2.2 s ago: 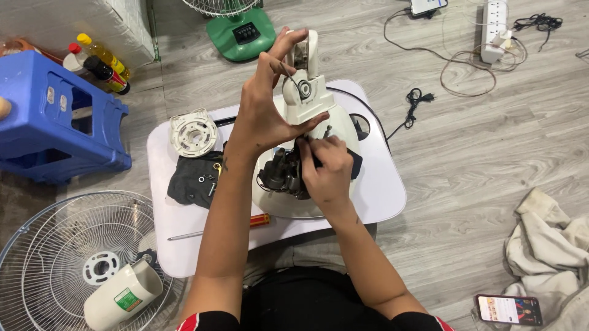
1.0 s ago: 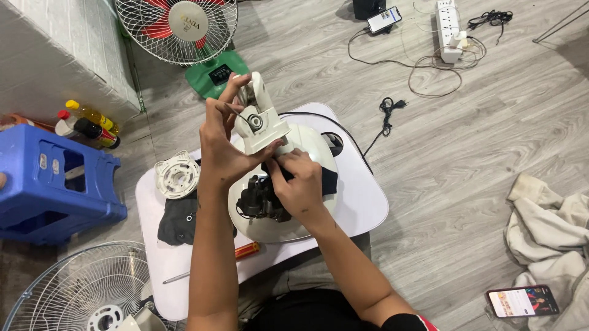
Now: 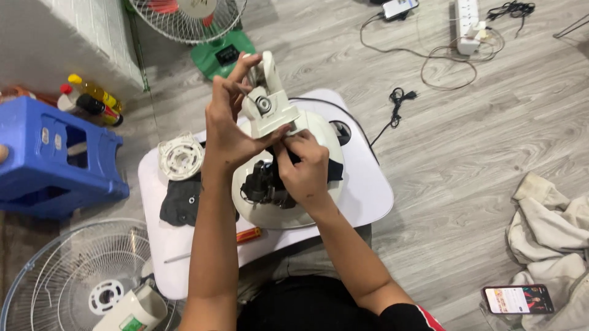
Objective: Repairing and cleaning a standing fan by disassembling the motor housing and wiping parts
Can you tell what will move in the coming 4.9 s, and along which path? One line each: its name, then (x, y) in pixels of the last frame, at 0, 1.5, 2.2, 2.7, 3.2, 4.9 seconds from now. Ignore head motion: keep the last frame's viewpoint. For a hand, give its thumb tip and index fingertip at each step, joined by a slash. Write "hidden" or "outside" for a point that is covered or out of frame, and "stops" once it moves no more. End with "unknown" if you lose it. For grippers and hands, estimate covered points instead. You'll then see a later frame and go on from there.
black wiping cloth: (333, 170) (283, 165) (275, 161) (270, 164) (276, 164) (474, 279)
right hand: (278, 147)/(276, 144) (290, 161)/(285, 143) (280, 142)/(279, 142) (279, 143)/(278, 144) (277, 152)/(275, 152) (508, 271)/(541, 278)

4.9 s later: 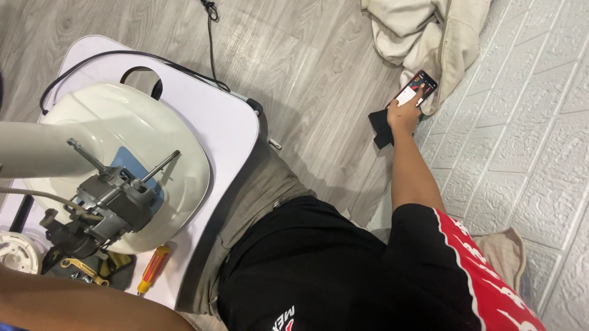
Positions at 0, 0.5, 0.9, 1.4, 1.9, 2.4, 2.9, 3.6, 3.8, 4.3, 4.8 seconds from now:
black wiping cloth: (380, 128) (379, 128) (384, 125) (253, 23) (47, 220) (58, 212) (52, 216) (40, 233) (51, 230) (45, 229) (35, 234)
right hand: (398, 102)/(422, 88) (397, 103)/(421, 88) (409, 97)/(433, 83) (274, 10)/outside (47, 206)/(44, 197) (52, 213)/(48, 204) (47, 220)/(45, 216) (23, 209)/(41, 205) (47, 225)/(52, 223) (42, 217)/(54, 214) (23, 217)/(28, 212)

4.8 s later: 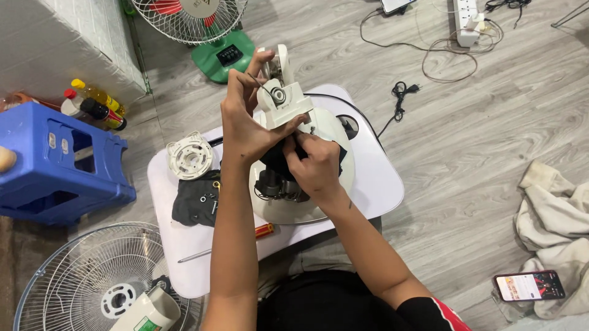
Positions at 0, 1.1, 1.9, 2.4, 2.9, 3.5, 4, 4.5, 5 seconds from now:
right hand: (289, 142)/(293, 142) (292, 154)/(291, 152) (291, 150)/(293, 153) (292, 151)/(293, 157) (293, 155)/(294, 157) (292, 157)/(293, 160) (290, 143)/(292, 139) (289, 151)/(293, 155) (288, 153)/(292, 157)

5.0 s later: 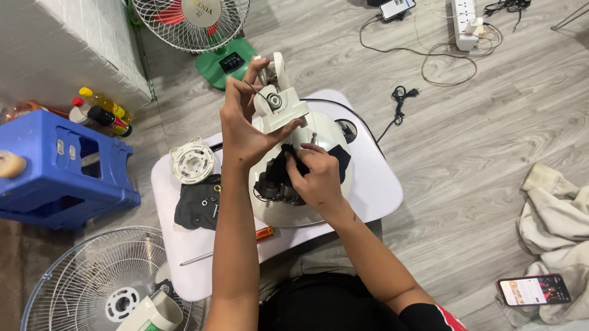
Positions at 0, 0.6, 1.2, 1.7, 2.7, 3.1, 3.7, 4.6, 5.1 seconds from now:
black wiping cloth: (290, 163) (291, 163) (290, 167) (286, 164) (339, 168) (339, 170) stops
right hand: (289, 155)/(293, 159) (291, 157)/(294, 157) (290, 162)/(291, 167) (290, 153)/(291, 152) (293, 145)/(299, 171) (291, 129)/(294, 158) (293, 151)/(294, 167) (294, 150)/(298, 174) (294, 166)/(293, 165)

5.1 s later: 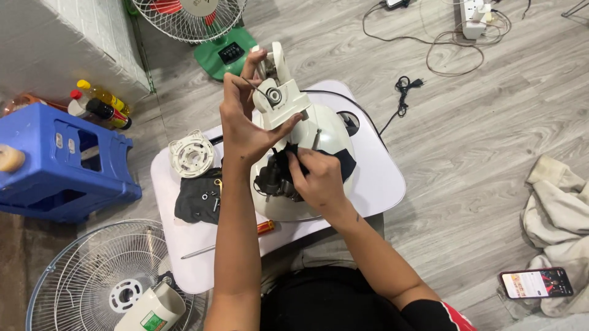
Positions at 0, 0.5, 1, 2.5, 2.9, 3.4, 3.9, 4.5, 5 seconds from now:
black wiping cloth: (339, 165) (337, 161) (307, 155) (343, 162) (342, 161) (342, 161) (340, 164) (340, 165) (310, 150)
right hand: (292, 157)/(291, 155) (291, 154)/(289, 152) (291, 138)/(297, 148) (290, 140)/(296, 163) (290, 140)/(294, 159) (290, 138)/(292, 159) (288, 141)/(294, 163) (288, 145)/(294, 170) (324, 122)/(315, 143)

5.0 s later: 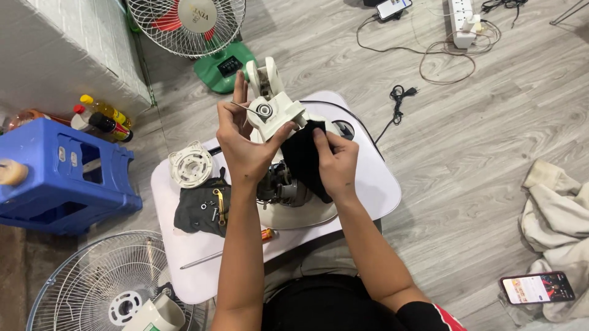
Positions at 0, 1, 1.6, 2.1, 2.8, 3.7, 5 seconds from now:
black wiping cloth: (306, 158) (323, 119) (332, 158) (347, 182) (319, 191) (311, 172) (362, 182)
white fan neck with pivot bracket: (274, 115) (281, 122) (281, 120) (283, 115) (284, 118) (275, 114) (285, 158)
left hand: (297, 126)/(250, 114) (304, 135)/(259, 116) (305, 133)/(255, 119) (312, 128)/(262, 104) (313, 130)/(262, 113) (299, 129)/(253, 101) (299, 176)/(276, 149)
right hand: (318, 131)/(309, 151) (313, 96)/(312, 93) (325, 147)/(324, 131) (299, 164)/(293, 154) (301, 159)/(294, 151) (301, 184)/(288, 176) (362, 152)/(368, 145)

